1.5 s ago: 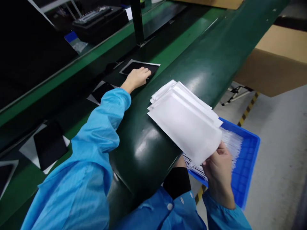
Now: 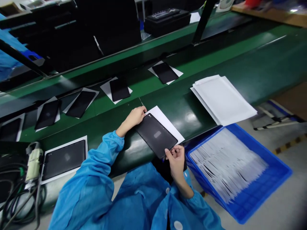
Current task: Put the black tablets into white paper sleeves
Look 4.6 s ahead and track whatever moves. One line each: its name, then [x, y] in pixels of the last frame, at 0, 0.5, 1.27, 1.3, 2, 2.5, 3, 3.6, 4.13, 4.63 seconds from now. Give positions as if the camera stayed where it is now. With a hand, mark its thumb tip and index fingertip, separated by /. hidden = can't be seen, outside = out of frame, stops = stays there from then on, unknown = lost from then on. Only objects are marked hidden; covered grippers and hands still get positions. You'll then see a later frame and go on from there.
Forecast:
black tablet: [156, 135] [164, 142] [179, 141] [179, 141] [182, 141] [182, 141] [179, 136] [171, 153] hidden hidden
white paper sleeve: [163, 126] [157, 122] [133, 125] [132, 124] [94, 86] [133, 125] [134, 127] [157, 130] [172, 137] [235, 122]
black tablet: [165, 72] [165, 72] [165, 72] [165, 72] [165, 72] [165, 72] [165, 72] [165, 72] [165, 72] [187, 63]
white paper sleeve: [166, 72] [166, 72] [166, 72] [166, 72] [166, 72] [166, 72] [166, 72] [166, 72] [166, 72] [189, 63]
left hand: [144, 115]/[146, 114] [139, 115]/[140, 115] [116, 118]/[110, 120] [116, 118]/[110, 120] [100, 120]/[92, 126] [150, 135]/[142, 137] [151, 131]/[148, 134] [168, 148]/[165, 151] [168, 102]/[171, 102] [178, 69]/[178, 67]
right hand: [166, 148]/[174, 148] [180, 152]/[184, 150] [196, 152]/[199, 149] [196, 152]/[199, 149] [201, 153]/[203, 149] [200, 153]/[203, 149] [192, 150]/[197, 148] [172, 154]/[173, 150] [183, 149]/[184, 145] [237, 138]/[245, 139]

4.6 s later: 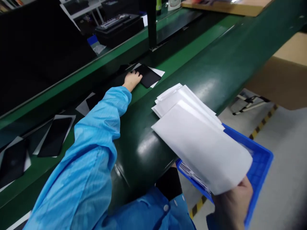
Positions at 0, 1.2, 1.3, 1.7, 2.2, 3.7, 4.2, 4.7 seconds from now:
white paper sleeve: [202, 147] [196, 114] stops
black tablet: [147, 75] outside outside outside [106, 225] [140, 210] outside hidden
white paper sleeve: [149, 75] outside outside outside outside [76, 211] [70, 224] [108, 213]
left hand: [140, 82]/[141, 79] [80, 210]/[80, 190] [74, 209]/[85, 186] [75, 200]/[89, 189] [65, 213]/[64, 217] [113, 190]/[116, 190] [112, 185]/[114, 182] [139, 222]/outside
right hand: [209, 166]/[219, 160] [130, 186]/[136, 168] [130, 188]/[136, 170] [132, 192]/[139, 183] [161, 179]/[157, 170] [179, 187]/[174, 178] [163, 202]/[164, 192] [138, 221]/[141, 205]

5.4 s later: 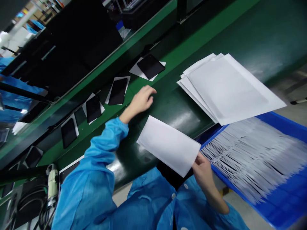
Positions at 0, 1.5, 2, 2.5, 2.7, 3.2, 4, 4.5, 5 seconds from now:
white paper sleeve: [168, 146] [246, 70] stops
black tablet: [151, 66] [154, 131] [158, 130] [171, 135] [166, 136] [167, 133] [176, 135] stops
white paper sleeve: [147, 68] [149, 136] [153, 136] [151, 134] [148, 132] [130, 126] [128, 131] [127, 123] [126, 127]
left hand: [151, 100]/[156, 96] [150, 155]/[156, 152] [131, 136]/[129, 130] [131, 134]/[133, 132] [127, 132]/[130, 129] [135, 141]/[134, 133] [144, 145]/[147, 146] [139, 136]/[138, 139] [138, 139]/[138, 140]
right hand: [182, 157]/[184, 149] [219, 88]/[209, 90] [168, 135]/[175, 129] [184, 143]/[194, 141] [176, 150]/[186, 145] [187, 152]/[188, 145] [197, 153]/[199, 147] [193, 153]/[198, 147] [186, 156]/[194, 146]

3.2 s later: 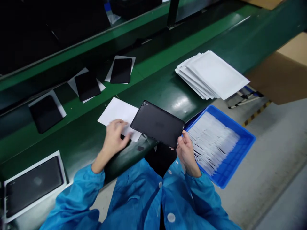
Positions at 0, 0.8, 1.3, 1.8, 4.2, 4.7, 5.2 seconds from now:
black tablet: [158, 124] [165, 125] [166, 126] [165, 127] hidden hidden hidden
white paper sleeve: [120, 118] [118, 122] [117, 114] [116, 118] [233, 74] [217, 73] [217, 73]
black tablet: [121, 70] [121, 70] [121, 70] [121, 70] [139, 61] [140, 60] [146, 61]
white paper sleeve: [120, 69] [120, 69] [120, 69] [120, 69] [139, 59] [141, 58] [147, 63]
left hand: [127, 132]/[125, 123] [136, 136]/[139, 136] [131, 127]/[129, 130] [130, 129]/[130, 131] [133, 66]/[126, 61] [139, 63]/[129, 60] [139, 61]/[138, 63]
right hand: [178, 137]/[177, 133] [185, 137]/[184, 134] [181, 138]/[183, 134] [176, 142]/[180, 134] [241, 87]/[242, 94] [249, 84]/[256, 85] unknown

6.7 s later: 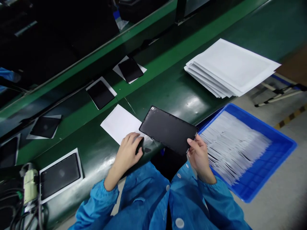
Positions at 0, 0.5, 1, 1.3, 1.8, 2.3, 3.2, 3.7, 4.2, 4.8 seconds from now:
black tablet: [168, 130] [176, 135] [175, 139] [169, 143] hidden hidden hidden hidden hidden hidden
white paper sleeve: [122, 125] [121, 129] [123, 137] [124, 134] [152, 138] [179, 115] [236, 65] stops
black tablet: [130, 69] [130, 69] [130, 69] [130, 69] [130, 69] [142, 62] [155, 91] [155, 119] [181, 123] [179, 130]
white paper sleeve: [130, 69] [130, 69] [130, 69] [130, 69] [130, 69] [140, 62] [157, 91] [155, 118] [140, 121] [126, 124]
left hand: [138, 146]/[143, 140] [138, 137]/[139, 140] [137, 135]/[139, 136] [140, 133]/[141, 134] [169, 159]/[169, 160] [139, 85]/[141, 75] [147, 111]/[151, 107] [153, 148]/[158, 146] [135, 141]/[141, 138] [138, 141]/[138, 145]
right hand: [186, 138]/[185, 134] [193, 143]/[193, 139] [190, 148]/[189, 140] [181, 152]/[180, 145] [168, 152]/[167, 147] unknown

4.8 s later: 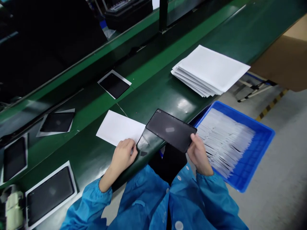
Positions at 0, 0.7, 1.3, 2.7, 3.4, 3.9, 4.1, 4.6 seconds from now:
white paper sleeve: [120, 130] [119, 134] [120, 134] [158, 132] [216, 64] [210, 65] stops
black tablet: [114, 85] [114, 85] [114, 85] [114, 85] [114, 85] [116, 76] [114, 79] [106, 81]
white paper sleeve: [115, 84] [115, 84] [115, 84] [115, 84] [115, 84] [115, 75] [114, 77] [106, 80]
left hand: [134, 146]/[134, 150] [139, 137]/[137, 137] [136, 138]/[137, 140] [159, 130]/[160, 132] [131, 87]/[132, 85] [133, 84]/[137, 84] [135, 81]/[139, 84] [137, 75]/[142, 79]
right hand: [192, 133]/[185, 128] [183, 138]/[183, 130] [184, 140]/[185, 138] [173, 143]/[174, 144] [231, 78]/[237, 75] [208, 99]/[215, 100] [174, 112]/[174, 114] [174, 109]/[176, 111]

